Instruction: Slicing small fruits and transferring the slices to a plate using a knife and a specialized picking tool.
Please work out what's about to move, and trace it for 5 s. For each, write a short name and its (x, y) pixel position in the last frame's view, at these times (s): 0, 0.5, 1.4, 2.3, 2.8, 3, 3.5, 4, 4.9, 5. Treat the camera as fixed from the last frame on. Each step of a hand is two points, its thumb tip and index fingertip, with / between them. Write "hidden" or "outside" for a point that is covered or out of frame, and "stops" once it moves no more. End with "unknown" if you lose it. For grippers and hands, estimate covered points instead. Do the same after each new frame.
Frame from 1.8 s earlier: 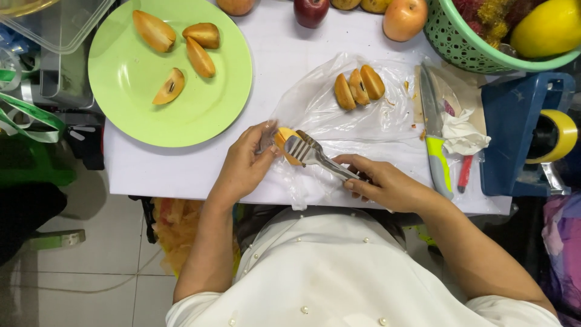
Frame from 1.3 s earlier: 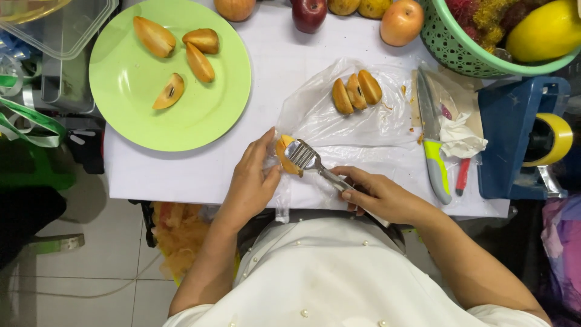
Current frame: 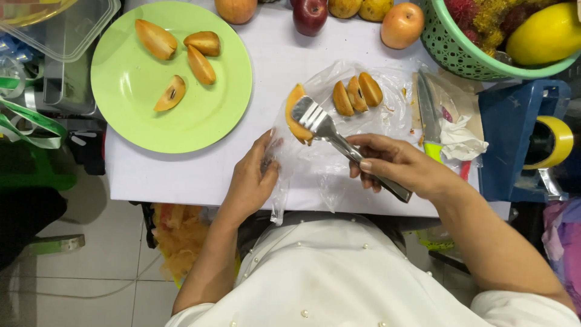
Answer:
metal tongs: (350, 150) (261, 113) (238, 91) (234, 109) (372, 73) (410, 110) (406, 138) (420, 130) (417, 143) (417, 140)
large sapodilla slice: (297, 114) (205, 101) (186, 87) (180, 88) stops
sapodilla wedge with dark seed: (171, 94) (171, 94) (152, 71) (155, 65) stops
left hand: (276, 163)/(272, 133) (230, 161)/(225, 144) (162, 89)/(148, 82) (143, 91)/(137, 78) (229, 116)/(223, 94) (280, 119)/(266, 84) (315, 84)/(299, 72) (315, 84)/(313, 74) (306, 77)/(313, 78) (306, 76)/(315, 77)
right hand: (363, 166)/(345, 142) (273, 121)/(258, 111) (250, 100)/(241, 82) (255, 115)/(243, 106) (392, 101)/(375, 73) (427, 133)/(413, 111) (415, 155)/(406, 134) (426, 141)/(416, 124) (427, 153)/(418, 138) (426, 148)/(415, 133)

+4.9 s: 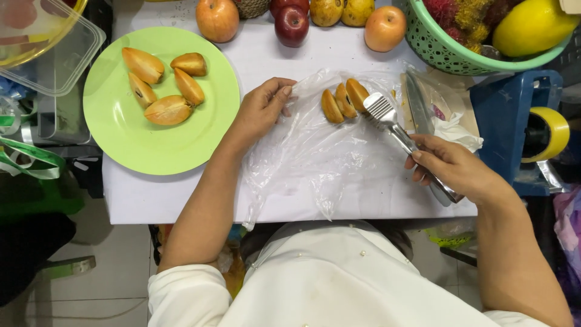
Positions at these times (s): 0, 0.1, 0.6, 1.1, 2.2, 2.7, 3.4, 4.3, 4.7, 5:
metal tongs: (408, 144) (406, 141) (395, 125) (396, 131) (369, 106) (286, 105) (246, 136) (328, 98) (388, 147) (389, 154)
joined pair of sapodilla slices: (352, 98) (352, 98) (342, 97) (344, 100) (300, 72) (212, 93) (184, 137) stops
clear plastic bag: (320, 145) (319, 145) (314, 144) (310, 146) (307, 151) (306, 157) (306, 157) (306, 157) (306, 157) (312, 150)
left hand: (288, 89)/(296, 89) (288, 88)/(298, 88) (287, 86)/(296, 89) (288, 86)/(299, 89) (272, 73)/(291, 77) (163, 101)/(208, 88) (141, 155)/(174, 142) (221, 160)/(194, 127) (290, 123)/(274, 85) (303, 109)/(293, 79)
right hand: (418, 154)/(408, 138) (416, 149)/(404, 134) (399, 138)/(390, 117) (403, 137)/(390, 125) (381, 118)/(361, 101) (300, 114)/(280, 102) (256, 142)/(244, 132) (340, 115)/(319, 95) (395, 156)/(381, 145) (395, 161)/(379, 156)

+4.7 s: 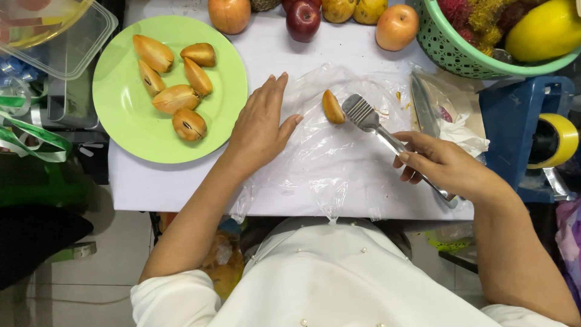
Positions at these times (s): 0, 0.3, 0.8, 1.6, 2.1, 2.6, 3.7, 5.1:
metal tongs: (396, 145) (396, 153) (371, 144) (383, 148) (379, 141) (374, 138) (266, 92) (274, 82)
narrow sapodilla wedge: (332, 107) (332, 107) (330, 111) (333, 101) (333, 100) (334, 96) (219, 90) (218, 81)
left hand: (299, 116)/(284, 77) (312, 103)/(303, 73) (320, 99)/(323, 87) (301, 103)/(298, 71) (315, 98)/(324, 72) (312, 91)/(325, 82) (229, 158)/(218, 144) (206, 138)/(177, 122)
right hand: (402, 155)/(388, 143) (402, 160)/(385, 154) (377, 155)/(366, 140) (389, 159)/(378, 140) (384, 150)/(374, 133) (377, 147)/(368, 128) (276, 98)/(265, 90) (289, 90)/(276, 75)

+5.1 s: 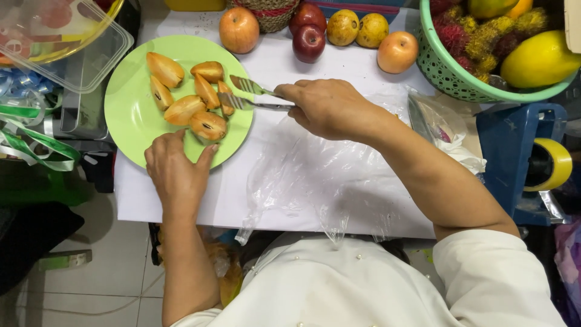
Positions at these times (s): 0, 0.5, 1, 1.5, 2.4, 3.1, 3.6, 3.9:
metal tongs: (281, 101) (270, 79) (280, 113) (274, 107) (449, 141) (433, 148) (279, 162) (230, 162)
left hand: (212, 151)/(184, 136) (186, 131)/(170, 121) (210, 150)/(172, 131) (213, 144)/(178, 125) (270, 185)/(263, 161) (278, 179)/(257, 151) (308, 198)/(301, 193) (258, 194)/(258, 184)
right hand: (295, 109)/(283, 94) (287, 87)/(272, 70) (300, 122)/(290, 111) (296, 117)/(282, 100) (451, 164)/(462, 136) (433, 174)/(442, 142) (307, 191)/(296, 166) (300, 203)/(289, 171)

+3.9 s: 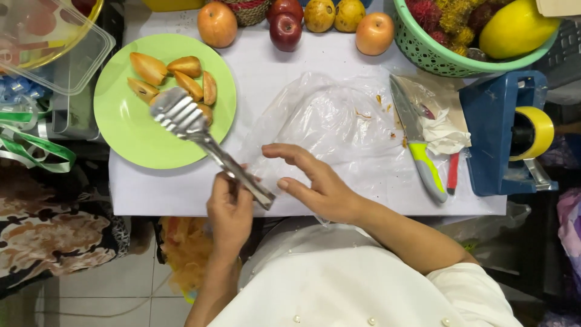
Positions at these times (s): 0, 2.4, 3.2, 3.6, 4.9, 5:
metal tongs: (216, 152) (154, 139) stops
clear plastic bag: (318, 132) (318, 132) (345, 139) (390, 121) (398, 135) (398, 135)
knife with green and grey handle: (416, 141) (416, 141) (416, 141) (416, 141) (439, 138) (441, 136)
left hand: (244, 181)/(244, 171) (251, 177)/(232, 155) (332, 175)/(331, 127) (406, 172)/(398, 145) (366, 175)/(358, 155) (366, 174)/(357, 155)
right hand: (279, 182)/(267, 152) (469, 267)/(466, 241) (370, 187)/(364, 166) (462, 144)/(457, 137) (441, 165)/(448, 140) (444, 166)/(450, 140)

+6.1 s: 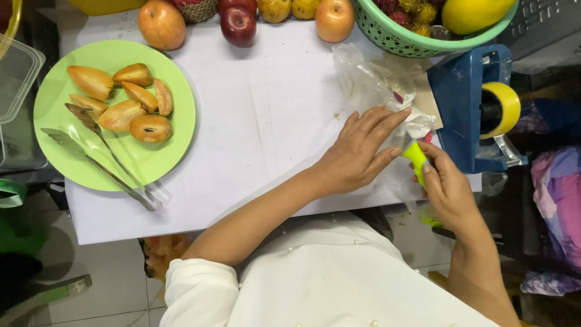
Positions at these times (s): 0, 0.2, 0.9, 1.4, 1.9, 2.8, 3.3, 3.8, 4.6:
clear plastic bag: (381, 118) (393, 120) (374, 113) (368, 120) (340, 129) stops
knife with green and grey handle: (410, 145) (435, 141) (423, 121) (397, 120) stops
speckled yellow round fruit: (274, 8) (274, 8) (274, 8) (274, 8) (274, 8) outside (268, 40) (268, 50) (267, 55)
left hand: (397, 150)/(407, 111) (406, 142)/(414, 113) (403, 165)/(401, 132) (380, 159)/(375, 134) (314, 96)/(309, 74) (276, 66)/(276, 55) (266, 61)/(270, 36) (266, 58)/(272, 43) (283, 74)/(257, 41)
right hand: (428, 166)/(420, 144) (453, 168)/(447, 143) (430, 154)/(435, 127) (405, 148)/(404, 125) (408, 110)/(404, 83) (269, 18)/outside (267, 68)/outside (373, 89)/(376, 55) (406, 158)/(420, 129)

